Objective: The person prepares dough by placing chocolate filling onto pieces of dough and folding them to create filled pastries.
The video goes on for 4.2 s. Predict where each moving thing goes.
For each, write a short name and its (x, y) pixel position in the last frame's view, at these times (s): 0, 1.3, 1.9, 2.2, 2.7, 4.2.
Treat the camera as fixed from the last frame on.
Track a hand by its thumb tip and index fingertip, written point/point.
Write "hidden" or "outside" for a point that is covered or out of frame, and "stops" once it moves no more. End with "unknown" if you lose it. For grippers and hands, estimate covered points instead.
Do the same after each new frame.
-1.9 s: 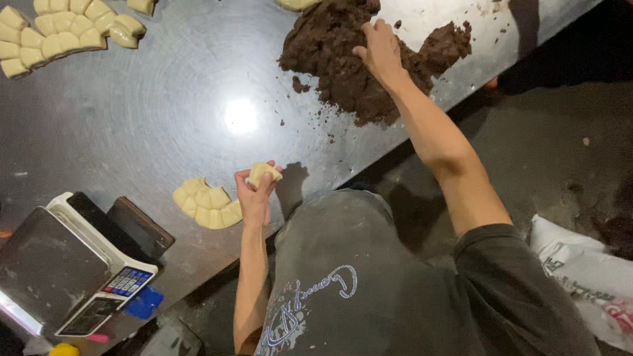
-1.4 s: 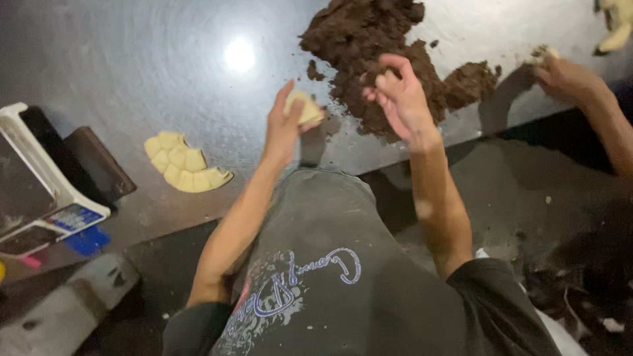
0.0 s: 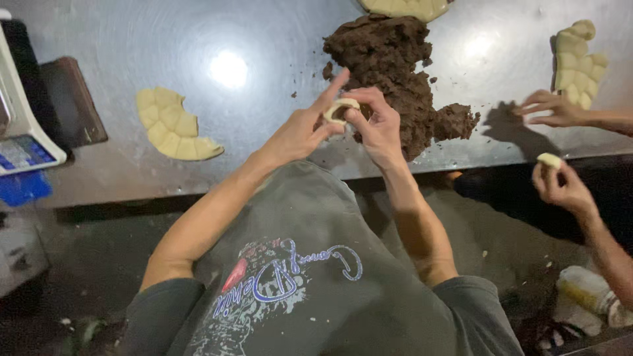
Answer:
pale dough piece: (340, 112) (177, 141) (225, 149) (263, 146) hidden hidden
left hand: (340, 124)/(340, 76) (158, 130)/(185, 122) (217, 164)/(219, 123) (234, 161)/(191, 111) (170, 121)/(151, 94) (205, 105)/(211, 93)
right hand: (347, 111)/(350, 92) (193, 156)/(187, 140) (228, 140)/(240, 121) (265, 138)/(263, 139) (272, 118)/(271, 99) outside

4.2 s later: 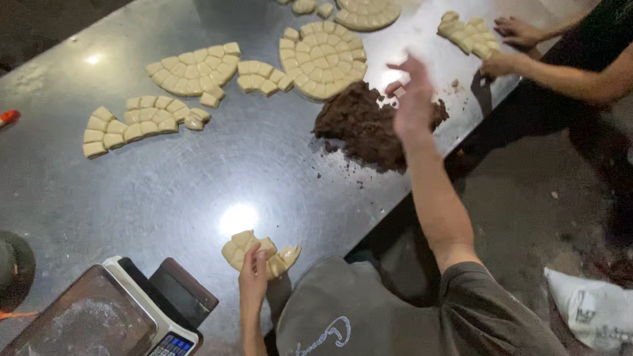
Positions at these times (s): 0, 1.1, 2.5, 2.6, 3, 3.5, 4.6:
pale dough piece: hidden (235, 257) (271, 180) (272, 182) (286, 239) (292, 212) (306, 193)
pinch of chocolate filling: hidden hidden hidden hidden hidden (311, 142) (309, 191)
left hand: (263, 254)/(261, 245) (234, 262)/(227, 250) (258, 231)/(246, 221) (257, 223)/(252, 211) (290, 234)/(286, 228) (296, 206)/(293, 202) (301, 189)/(305, 179)
right hand: (400, 72)/(390, 69) (241, 258)/(236, 243) (281, 184)/(278, 169) (282, 188)/(282, 175) (319, 177)/(317, 175) (317, 143)/(314, 137) (329, 192)/(321, 179)

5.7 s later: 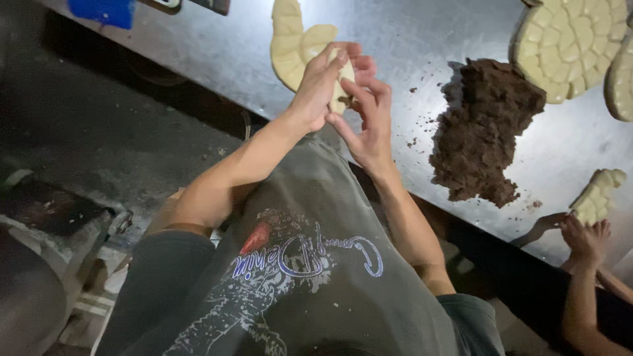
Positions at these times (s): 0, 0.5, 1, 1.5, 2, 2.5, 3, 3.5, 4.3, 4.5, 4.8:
pale dough piece: (340, 81) (376, 86) (380, 104) (357, 139) (346, 129) (335, 120) (579, 135) hidden hidden hidden hidden
pale dough piece: hidden hidden hidden hidden hidden hidden hidden (321, 72) (368, 80) (335, 79) (303, 84)
left hand: (344, 50)/(362, 55) (386, 97)/(400, 63) (401, 110)/(386, 110) (338, 82)/(329, 33) (271, 28)/(272, 16) (327, 126)/(341, 102) (329, 86)/(333, 74) (330, 74)/(335, 60) (322, 42)/(331, 23) (336, 57)/(339, 59) (313, 66)/(313, 68)
right hand: (337, 110)/(349, 90) (391, 80)/(391, 81) (379, 106)/(393, 92) (361, 137)/(361, 129) (370, 110)/(387, 101) (347, 122)/(350, 121) (541, 155)/(542, 142) (355, 95)/(367, 79) (365, 84)/(370, 74) (355, 76)/(361, 63) (422, 80)/(438, 74)

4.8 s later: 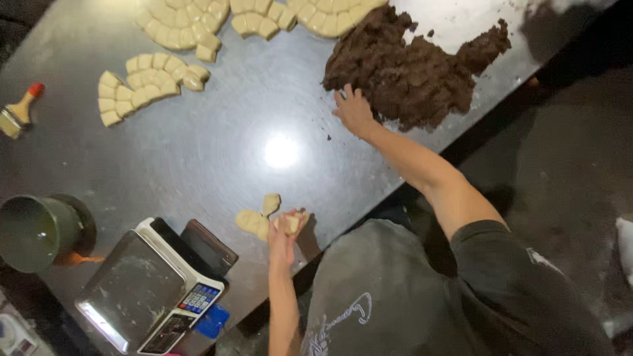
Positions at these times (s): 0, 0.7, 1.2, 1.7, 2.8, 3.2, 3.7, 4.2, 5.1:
pale dough piece: (290, 224) (322, 164) (370, 116) (372, 113) (321, 150) (312, 162) (332, 188) (351, 182) (326, 199)
left hand: (280, 214)/(284, 211) (327, 160)/(327, 155) (355, 111)/(367, 106) (371, 110)/(375, 95) (298, 144)/(311, 123) (296, 156)/(314, 151) (321, 180)/(311, 169) (240, 233)/(234, 224) (320, 221)/(307, 201)
right hand: (335, 114)/(336, 99) (398, 78)/(399, 63) (402, 93)/(394, 75) (381, 115)/(377, 101) (318, 135)/(315, 126) (323, 168)/(315, 156) (330, 171)/(325, 171) (343, 168)/(339, 160) (331, 190)/(333, 185)

